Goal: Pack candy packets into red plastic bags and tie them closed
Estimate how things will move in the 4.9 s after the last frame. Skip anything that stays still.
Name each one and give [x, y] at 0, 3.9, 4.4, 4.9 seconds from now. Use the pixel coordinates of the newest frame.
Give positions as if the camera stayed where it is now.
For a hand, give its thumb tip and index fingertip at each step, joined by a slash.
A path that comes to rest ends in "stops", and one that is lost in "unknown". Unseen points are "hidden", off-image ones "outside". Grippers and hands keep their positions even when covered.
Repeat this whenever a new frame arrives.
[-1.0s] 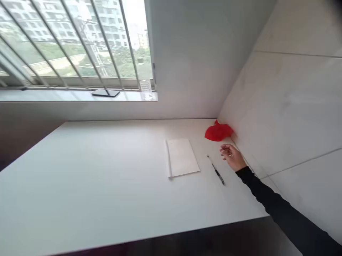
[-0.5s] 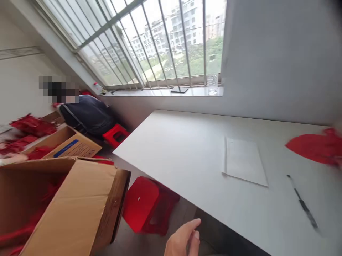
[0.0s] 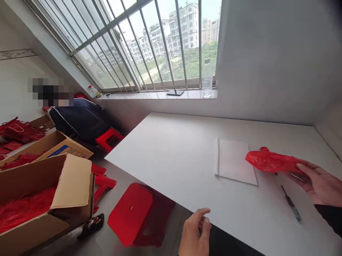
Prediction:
red plastic bag of candy: [273, 161] [229, 190] stops
black pen: [289, 201] hidden hidden [270, 195]

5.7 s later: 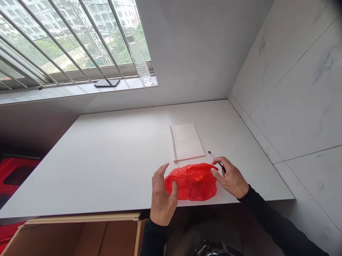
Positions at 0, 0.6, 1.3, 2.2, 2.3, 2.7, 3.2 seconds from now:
red plastic bag of candy: [192, 183] [192, 182] [184, 184] [183, 187] [181, 189] [187, 187] [187, 186]
left hand: [173, 179]/[169, 165] [170, 185]/[169, 170] [163, 179]/[164, 175] [177, 198]/[165, 182] [169, 190]/[163, 182] [178, 187]/[171, 180] [173, 184]/[170, 179]
right hand: [212, 168]/[213, 165] [223, 162]/[221, 157] [204, 185]/[198, 188] unknown

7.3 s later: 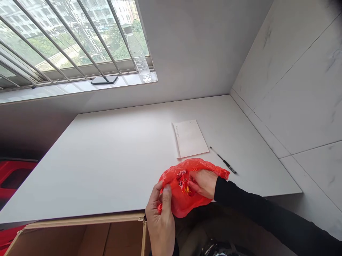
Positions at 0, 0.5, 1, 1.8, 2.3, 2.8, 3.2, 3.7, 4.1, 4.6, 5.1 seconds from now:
red plastic bag of candy: [186, 186] [188, 185] [190, 184] [192, 183] [193, 183] [194, 182] [194, 182] [196, 184] [194, 185] [199, 187] [214, 198]
left hand: [168, 188]/[168, 181] [169, 187]/[169, 180] [172, 185]/[171, 177] [175, 185]/[174, 176] [174, 185]/[174, 179] [175, 185]/[174, 176] [175, 184]/[175, 178] [179, 187]/[174, 180] [183, 192]/[167, 177] [173, 208]/[171, 195] [180, 206]/[183, 190]
right hand: [190, 182]/[194, 184] [195, 175]/[194, 178] [203, 191]/[199, 187] [199, 171]/[201, 169] [198, 168]/[204, 174] [204, 169]/[200, 174] [206, 168]/[205, 171] [214, 188]/[205, 187] [206, 189]/[203, 189] [239, 170]/[235, 162] [258, 183]/[255, 177]

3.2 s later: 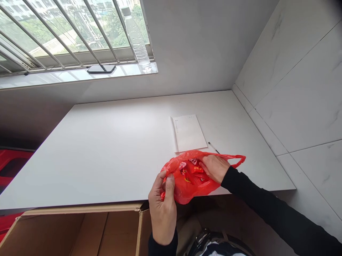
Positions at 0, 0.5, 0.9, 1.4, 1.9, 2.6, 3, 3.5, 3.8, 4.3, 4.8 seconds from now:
red plastic bag of candy: [191, 176] [192, 178] [190, 179] [195, 180] [209, 191] [207, 197] [192, 190] [190, 184] [194, 183] [196, 188] [195, 183]
left hand: [171, 177]/[171, 172] [175, 180]/[170, 173] [179, 185]/[164, 170] [168, 200]/[167, 187] [174, 198]/[178, 182] [181, 180]/[195, 181] [217, 190]/[208, 177] [180, 165]/[194, 175] [197, 183]/[194, 184] [173, 184]/[191, 171] [178, 180]/[191, 168]
right hand: [203, 163]/[202, 166] [210, 182]/[201, 181] [202, 183]/[198, 183] [236, 166]/[233, 157] [256, 178]/[253, 171] [213, 181]/[213, 179] [206, 194]/[200, 195] [205, 170]/[203, 172] [196, 172]/[185, 164] [188, 169]/[185, 173] [192, 167]/[190, 167]

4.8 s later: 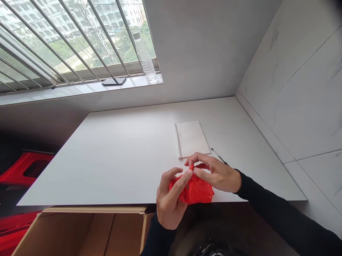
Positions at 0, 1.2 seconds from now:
red plastic bag of candy: [196, 187] [187, 184]
left hand: [180, 184]/[191, 172] [186, 181]/[183, 165]
right hand: [193, 171]/[191, 172] [193, 180]/[185, 168]

